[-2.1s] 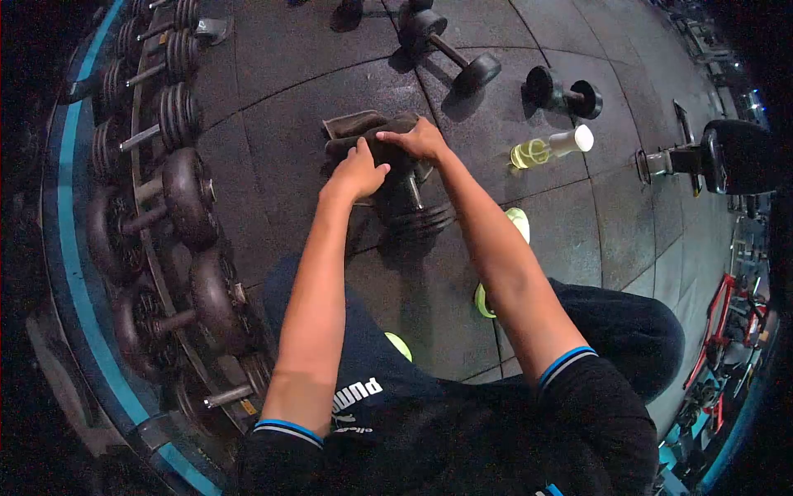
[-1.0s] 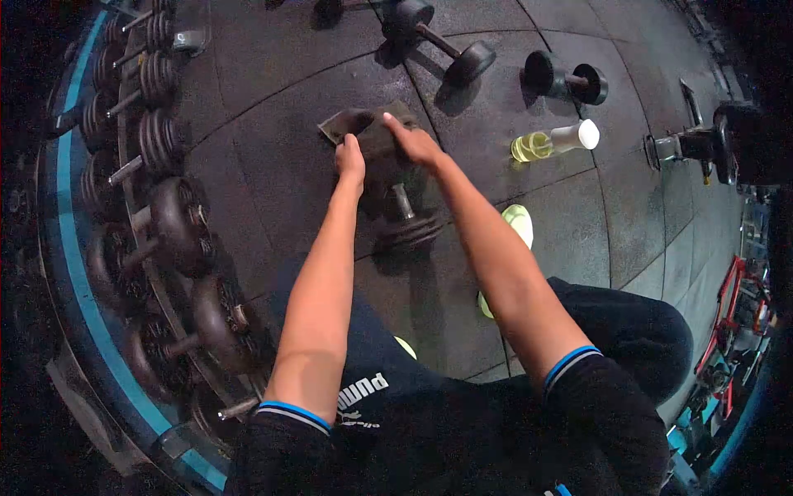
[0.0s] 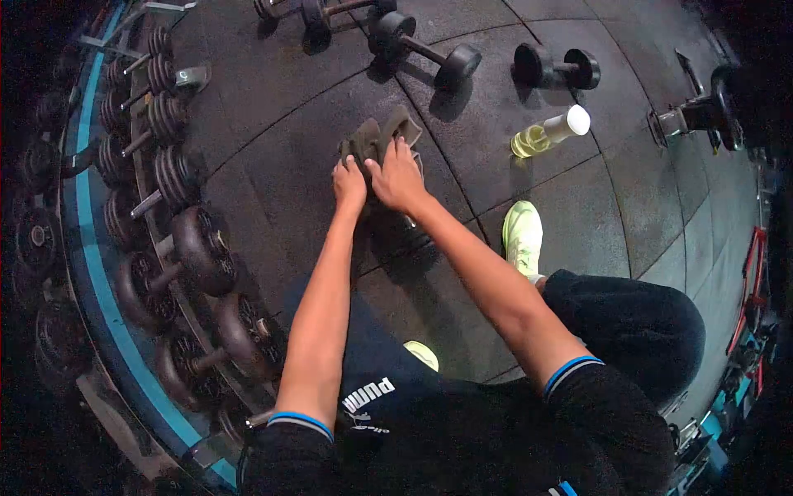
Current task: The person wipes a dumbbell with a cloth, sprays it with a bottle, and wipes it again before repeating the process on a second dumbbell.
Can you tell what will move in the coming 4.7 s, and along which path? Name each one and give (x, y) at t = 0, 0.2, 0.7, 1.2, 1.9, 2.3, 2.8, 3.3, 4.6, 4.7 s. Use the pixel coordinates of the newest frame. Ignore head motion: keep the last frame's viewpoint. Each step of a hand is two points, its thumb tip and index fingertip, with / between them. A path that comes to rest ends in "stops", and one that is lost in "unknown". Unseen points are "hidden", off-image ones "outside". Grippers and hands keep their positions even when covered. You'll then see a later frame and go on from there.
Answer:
dark olive cloth: (378, 139) (363, 144) (368, 156) (367, 156) (352, 173) (344, 164) (340, 168) (352, 159) (366, 121) (349, 126)
black stacked-plate dumbbell: (396, 211) (380, 209) (392, 211) (376, 216) (368, 223) (360, 225) (365, 213) (366, 229) (363, 209) (367, 209)
left hand: (351, 155)/(348, 158) (337, 165)/(342, 170) (429, 237)/(422, 222) (408, 250)/(389, 229) (393, 234)/(384, 239) (404, 227)/(392, 215) (380, 224)/(366, 218) (387, 232)/(374, 216) (381, 217)/(371, 215) (383, 215)/(374, 214)
right hand: (368, 162)/(395, 139) (365, 156)/(397, 124) (359, 149)/(399, 133) (357, 155)/(383, 134) (332, 173)/(351, 154) (315, 193)/(324, 171) (346, 142)/(355, 159) (318, 179)/(358, 153) (351, 117)/(358, 107) (322, 157)/(323, 145)

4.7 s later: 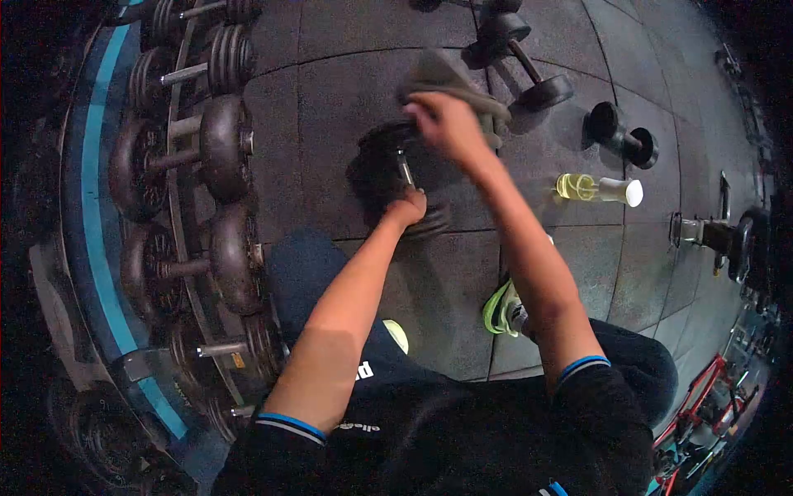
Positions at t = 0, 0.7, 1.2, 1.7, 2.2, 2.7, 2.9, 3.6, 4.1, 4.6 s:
dark olive cloth: (452, 93) (437, 110) (421, 145) (437, 131) (424, 190) (448, 203) (440, 192) (443, 186) (449, 184) (418, 188)
black stacked-plate dumbbell: (405, 176) (406, 176) (408, 188) (419, 209) (419, 209) (405, 167) (406, 164) (407, 161) (409, 161) (406, 170)
left hand: (421, 189)/(409, 184) (422, 195)/(388, 179) (422, 198)/(404, 168) (417, 155)/(420, 129) (368, 187)/(361, 172) (395, 141)/(383, 123) (400, 140)/(385, 123) (411, 139)/(397, 119) stops
right hand: (412, 108)/(415, 97) (443, 132)/(442, 142) (380, 168)/(389, 163) (447, 137)/(445, 130) (476, 184)/(488, 168) (391, 181)/(413, 175) (391, 160)/(409, 154) (398, 156)/(416, 151) (400, 159)/(412, 155) (408, 173)/(416, 169)

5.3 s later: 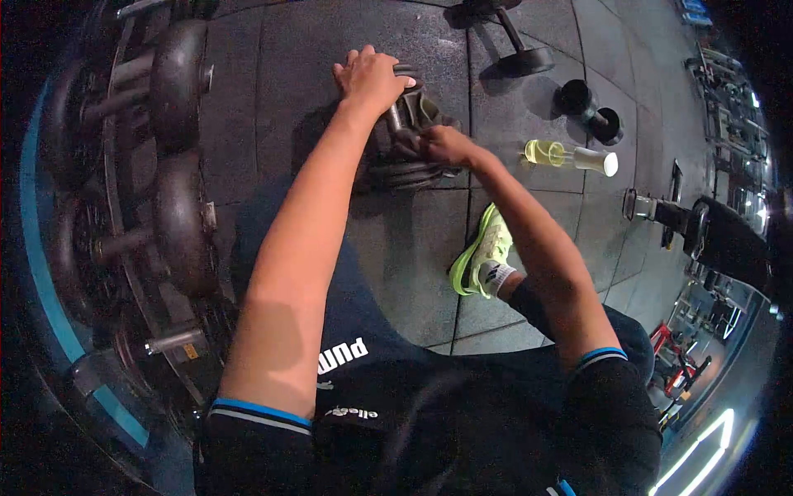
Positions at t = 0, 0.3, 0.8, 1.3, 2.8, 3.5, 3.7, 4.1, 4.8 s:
dark olive cloth: (421, 124) (442, 128) (407, 121) (409, 117) (428, 195) (528, 190) (525, 199) stops
black stacked-plate dumbbell: (396, 124) (394, 116) (381, 122) (376, 117) (409, 122) (458, 113) (458, 113) (464, 111) (465, 119)
left hand: (410, 83)/(393, 64) (404, 80)/(390, 63) (394, 76)/(393, 73) (390, 78)/(392, 69) (416, 42)/(398, 32) (400, 134)/(395, 103) (385, 126)/(379, 103) (402, 135)/(396, 113) (429, 148)/(410, 120)
right hand: (416, 143)/(426, 143) (458, 84)/(459, 106) (433, 77)/(408, 86) (432, 77)/(411, 87) (480, 178)/(470, 156) (532, 208)/(531, 195) (513, 162)/(515, 153) (447, 84)/(448, 93) (465, 103)/(465, 92)

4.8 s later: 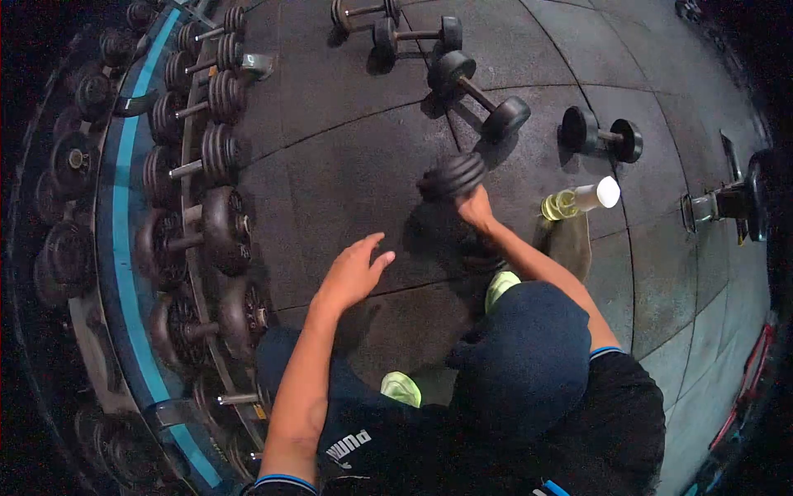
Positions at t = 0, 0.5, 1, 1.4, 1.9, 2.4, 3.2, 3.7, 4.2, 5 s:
black stacked-plate dumbbell: (463, 205) (457, 222) (447, 184) (447, 179) (448, 178) (438, 182) stops
spray bottle with white top: (580, 200) (580, 200) (580, 200) (580, 200) (579, 199) (610, 200) (536, 247) (533, 242) (558, 214) (558, 168)
left hand: (390, 255)/(379, 234) (391, 186)/(442, 212) (410, 161)/(411, 167) (414, 168)/(402, 162) (412, 167)/(407, 161) (435, 251)/(431, 241) (448, 295)/(443, 280) (435, 299)/(431, 281) (438, 296)/(431, 279) (425, 276)/(418, 259)
right hand: (454, 191)/(455, 179) (445, 229)/(435, 201) (428, 194)/(422, 168) (513, 216)/(521, 212) (575, 200)/(608, 176) (626, 189)/(642, 169) (513, 233)/(506, 207) (509, 220)/(512, 207) (545, 188)/(555, 145) (568, 194)/(589, 182)

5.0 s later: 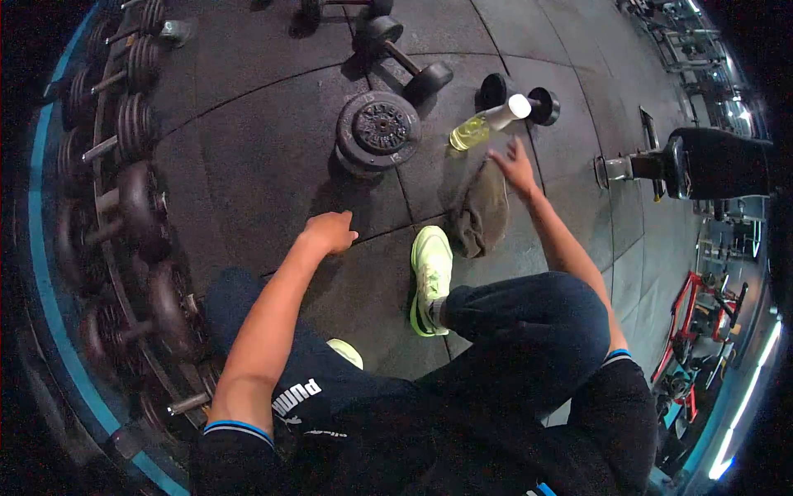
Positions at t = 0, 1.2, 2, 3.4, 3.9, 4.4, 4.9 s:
dark olive cloth: (481, 211) (426, 212) (384, 114) (373, 125) (366, 116) (379, 144) (389, 128)
black stacked-plate dumbbell: (377, 134) (377, 134) (377, 134) (361, 166) (360, 163) (350, 167) (362, 171)
left hand: (354, 234)/(344, 218) (400, 209)/(391, 196) (347, 141)/(321, 128) (333, 133)/(350, 125) (337, 128)/(345, 121) (336, 124)/(350, 122) (340, 116)/(357, 121)
right hand: (490, 150)/(508, 140) (438, 207)/(429, 200) (399, 105)/(437, 65) (375, 172)/(357, 144) (366, 139)/(394, 100) (368, 93)/(390, 81) (388, 150)/(421, 126)

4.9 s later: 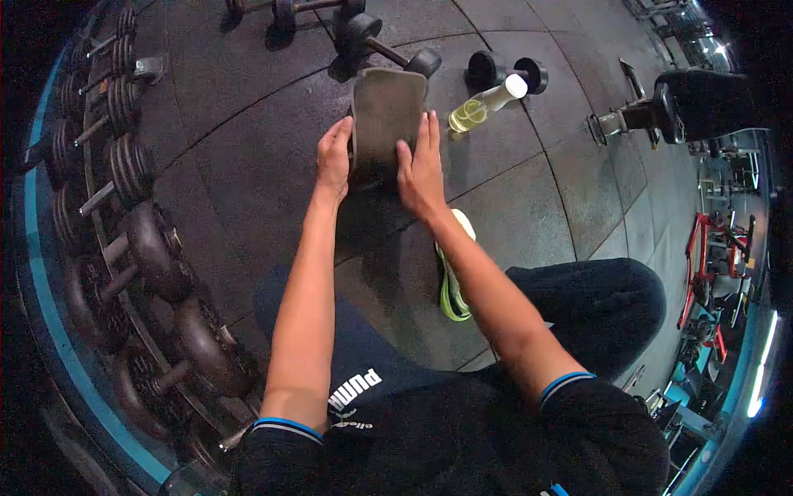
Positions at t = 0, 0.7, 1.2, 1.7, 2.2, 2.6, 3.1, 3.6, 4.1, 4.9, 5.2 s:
dark olive cloth: (388, 122) (381, 119) (373, 99) (397, 111) (395, 123) (389, 82) (402, 112) (368, 86) (420, 102) (384, 127) (425, 132)
black stacked-plate dumbbell: (378, 167) (372, 162) (372, 144) (382, 139) (379, 145) (384, 130) (377, 130) (379, 134) (379, 129) (364, 166) (386, 145)
left hand: (346, 117)/(363, 120) (335, 134)/(344, 121) (345, 117)/(356, 111) (348, 116)/(348, 108) (346, 115)/(348, 108) (345, 117)/(348, 112) (345, 116)/(350, 109) (347, 117)/(349, 111) (348, 115)/(350, 107) (321, 139)/(345, 125) (360, 125)/(360, 130)
right hand: (401, 142)/(429, 113) (376, 170)/(363, 138) (385, 110)/(404, 79) (422, 110)/(412, 106) (425, 122)/(418, 114) (404, 69)/(401, 79) (394, 139)/(401, 119) (368, 95)/(373, 77) (397, 126)/(416, 116) (389, 181)/(368, 149) (486, 165)/(456, 146)

